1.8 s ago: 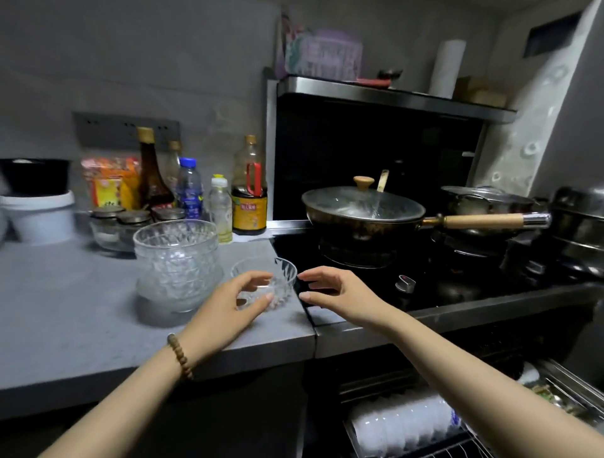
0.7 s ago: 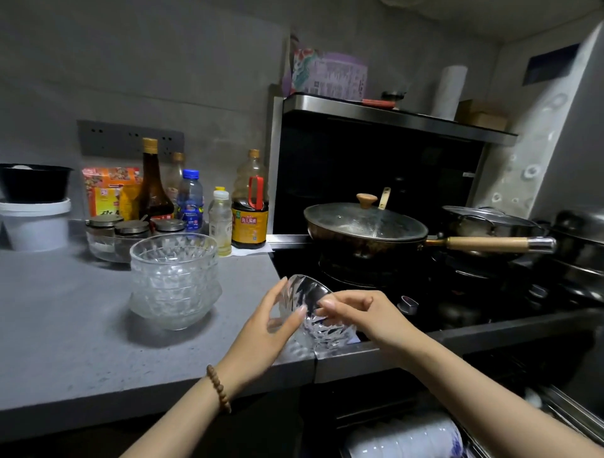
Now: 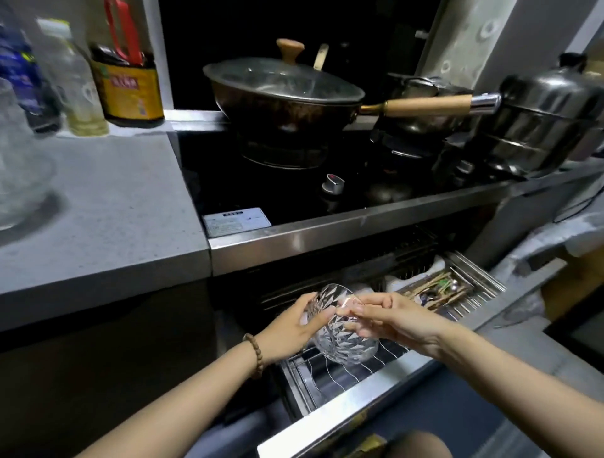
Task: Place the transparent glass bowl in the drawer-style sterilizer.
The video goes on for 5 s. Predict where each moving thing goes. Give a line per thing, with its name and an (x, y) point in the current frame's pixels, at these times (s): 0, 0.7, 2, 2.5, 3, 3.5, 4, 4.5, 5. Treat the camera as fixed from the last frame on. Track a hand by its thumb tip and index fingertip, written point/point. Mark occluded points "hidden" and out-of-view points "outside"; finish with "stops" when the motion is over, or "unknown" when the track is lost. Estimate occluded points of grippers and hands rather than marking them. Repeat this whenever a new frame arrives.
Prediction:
faceted clear glass bowl: (342, 326) (317, 368) (315, 376) stops
faceted clear glass bowl: outside outside outside outside outside outside outside outside (303, 221)
left hand: (335, 310)/(331, 296) (300, 347)/(293, 321) (306, 342)/(304, 316) (264, 217)/(273, 179) outside outside outside outside (314, 208)/(278, 172)
right hand: (351, 309)/(336, 308) (314, 347)/(307, 351) (330, 323)/(330, 317) (293, 209)/(286, 183) outside/(15, 42) outside outside outside/(25, 35) (347, 233)/(350, 251)

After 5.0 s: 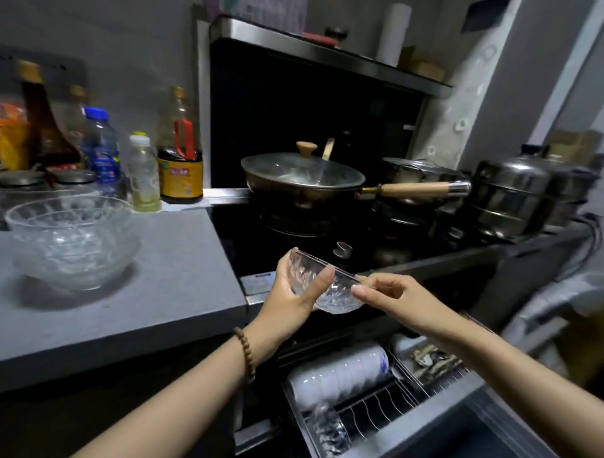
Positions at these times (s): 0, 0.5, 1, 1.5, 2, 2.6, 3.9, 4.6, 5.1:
faceted clear glass bowl: (326, 283) (373, 366) (360, 385) (351, 419) (349, 421) (354, 419) stops
faceted clear glass bowl: (71, 225) (71, 225) (71, 225) (71, 225) (71, 225) (71, 225) (71, 225) (46, 172) (235, 189)
left hand: (333, 274)/(303, 245) (371, 342)/(351, 340) (340, 405)/(321, 365) (344, 425)/(320, 377) (343, 425)/(320, 377) (353, 385)/(352, 360) (42, 228)/(32, 196) (29, 176)/outside (238, 188)/(212, 152)
right hand: (356, 292)/(359, 306) (375, 365)/(365, 363) (357, 371)/(354, 374) (344, 396)/(344, 400) (341, 405)/(340, 409) (370, 334)/(363, 329) (87, 222)/(104, 199) (85, 185)/(111, 183) (276, 194)/(266, 207)

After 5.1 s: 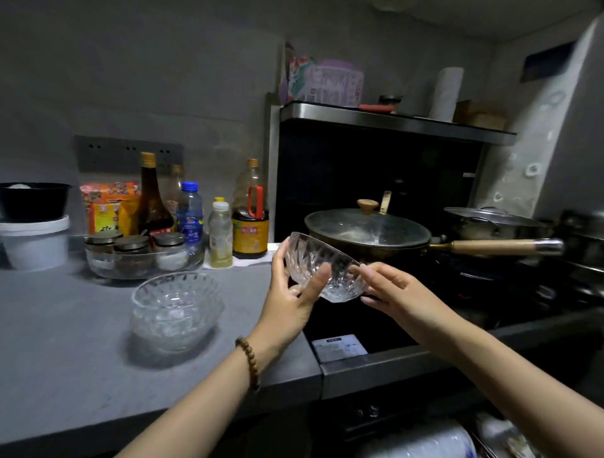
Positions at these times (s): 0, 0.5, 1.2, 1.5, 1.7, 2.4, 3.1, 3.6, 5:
faceted clear glass bowl: (326, 269) (504, 379) outside outside outside outside outside stops
left hand: (330, 269)/(299, 230) (494, 356)/(469, 347) outside/(437, 439) outside/(412, 455) outside outside outside/(438, 422) (377, 325)/(366, 280) (169, 314)/(154, 276)
right hand: (363, 271)/(347, 280) (511, 374)/(487, 369) (477, 450)/(471, 455) outside outside outside (481, 432)/(472, 423) (400, 341)/(396, 307) (186, 307)/(196, 287)

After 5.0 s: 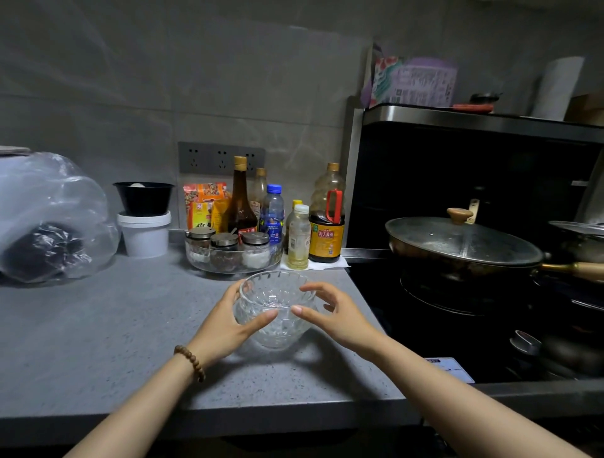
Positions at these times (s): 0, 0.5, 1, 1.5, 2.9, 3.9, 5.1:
faceted clear glass bowl: (276, 298) (328, 270) (531, 326) outside outside outside outside
left hand: (278, 314)/(256, 274) (328, 274)/(293, 236) (522, 317)/(465, 279) outside outside outside/(571, 452) (266, 317)/(246, 285)
right hand: (290, 308)/(296, 289) (344, 277)/(356, 276) (557, 324)/(521, 339) outside outside outside/(593, 421) (302, 314)/(308, 287)

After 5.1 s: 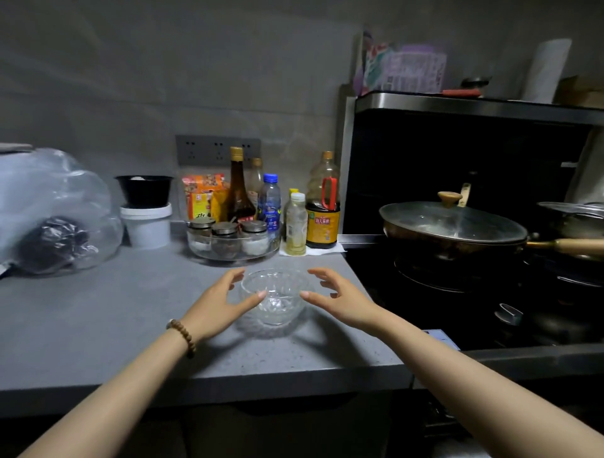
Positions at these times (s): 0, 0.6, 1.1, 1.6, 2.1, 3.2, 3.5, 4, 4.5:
faceted clear glass bowl: (276, 295) (276, 292) (325, 263) (548, 349) outside outside outside outside outside
left hand: (266, 294)/(247, 267) (275, 303)/(250, 260) (334, 257)/(301, 231) (562, 345)/(503, 309) outside outside outside outside (601, 444)/(589, 420)
right hand: (299, 292)/(305, 268) (291, 301)/(298, 288) (348, 262)/(357, 265) outside/(576, 360) outside outside outside outside outside

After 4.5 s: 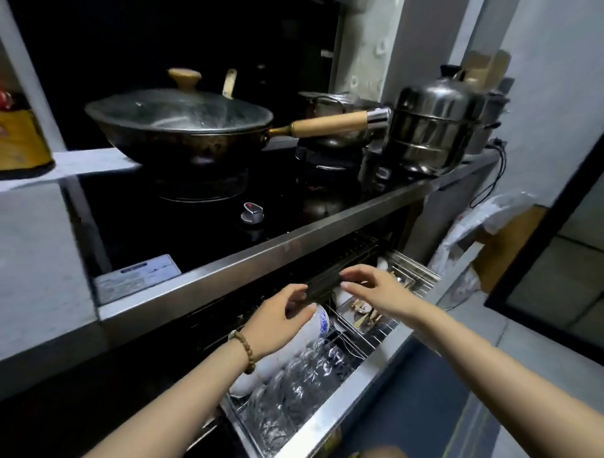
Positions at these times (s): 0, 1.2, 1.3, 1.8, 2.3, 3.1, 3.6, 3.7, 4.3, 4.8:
shallow clear glass bowl: outside outside outside outside outside (344, 293) (356, 308) (354, 314) (350, 333) (348, 340)
left hand: (315, 308)/(312, 289) outside outside outside outside (335, 274)/(322, 272) (328, 321)/(312, 309) (328, 330)/(310, 315) (332, 352)/(315, 323) (332, 352)/(315, 324)
right hand: (340, 286)/(337, 277) outside outside outside outside (350, 283)/(343, 285) (351, 300)/(351, 302) (349, 304)/(351, 308) (341, 322)/(344, 330) (338, 330)/(336, 341)

